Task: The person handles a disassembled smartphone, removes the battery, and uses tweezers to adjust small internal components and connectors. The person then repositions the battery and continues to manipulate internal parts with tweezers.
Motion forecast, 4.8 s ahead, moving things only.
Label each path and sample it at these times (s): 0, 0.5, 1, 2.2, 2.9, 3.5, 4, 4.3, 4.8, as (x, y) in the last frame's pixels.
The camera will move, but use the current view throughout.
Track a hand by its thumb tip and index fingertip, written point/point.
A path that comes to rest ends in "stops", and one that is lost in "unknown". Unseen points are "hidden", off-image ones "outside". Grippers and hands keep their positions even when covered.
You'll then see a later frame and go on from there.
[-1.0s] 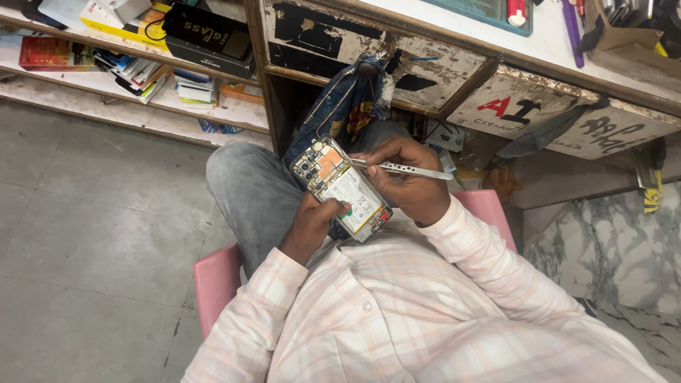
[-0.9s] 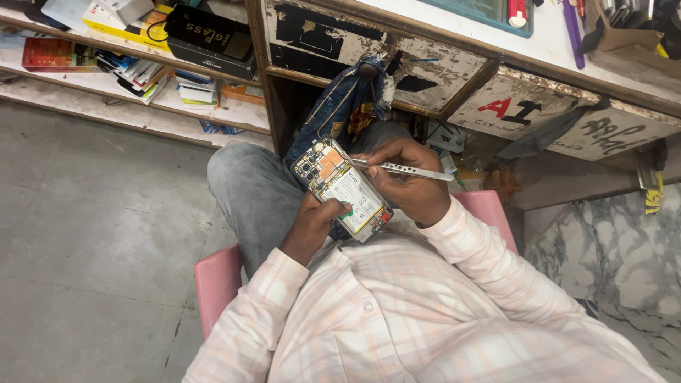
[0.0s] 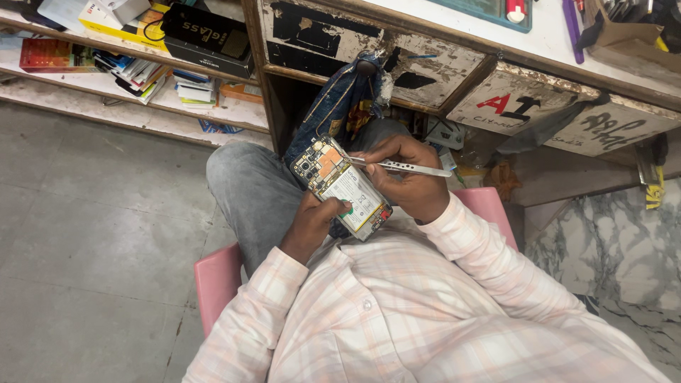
disassembled smartphone: (340, 188) (341, 190) (342, 195) (342, 193) (330, 175) (310, 155) (315, 160) (325, 172) (315, 172)
metal tweezers: (400, 166) (396, 159) (396, 157) (395, 162) (391, 152) (349, 151) (366, 157) (374, 158) (371, 180)
left hand: (343, 206)/(352, 190) (344, 203)/(352, 185) (347, 201)/(353, 183) (344, 199)/(349, 181) (333, 181)/(335, 161) (314, 156)/(316, 135) (321, 169)/(323, 144) (337, 180)/(334, 156) (335, 171)/(329, 141)
right hand: (371, 170)/(373, 161) (369, 161)/(370, 149) (367, 156)/(367, 149) (367, 161)/(367, 152) (367, 151)/(362, 142) (311, 152)/(309, 139) (331, 157)/(326, 141) (344, 158)/(337, 143) (342, 180)/(335, 164)

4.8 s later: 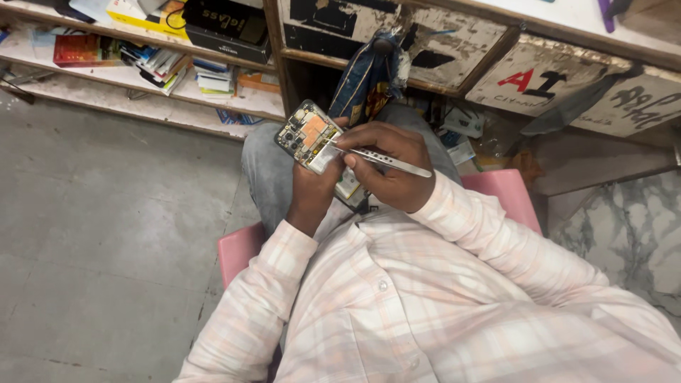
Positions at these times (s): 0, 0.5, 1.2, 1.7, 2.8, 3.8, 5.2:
disassembled smartphone: (325, 155) (335, 160) stops
metal tweezers: (381, 160) (365, 177) (374, 165) (371, 162) (372, 161) (372, 160) (388, 145)
left hand: (345, 153)/(339, 123) (357, 166)/(347, 127) (354, 158)/(351, 129) (356, 157)/(351, 128) (360, 160)/(354, 128) (361, 160)/(355, 129) (337, 152)/(347, 132)
right hand: (351, 160)/(344, 143) (342, 179)/(333, 161) (344, 167)/(343, 151) (344, 164)/(342, 147) (343, 162)/(343, 147) (344, 161)/(344, 148) (355, 144)/(355, 129)

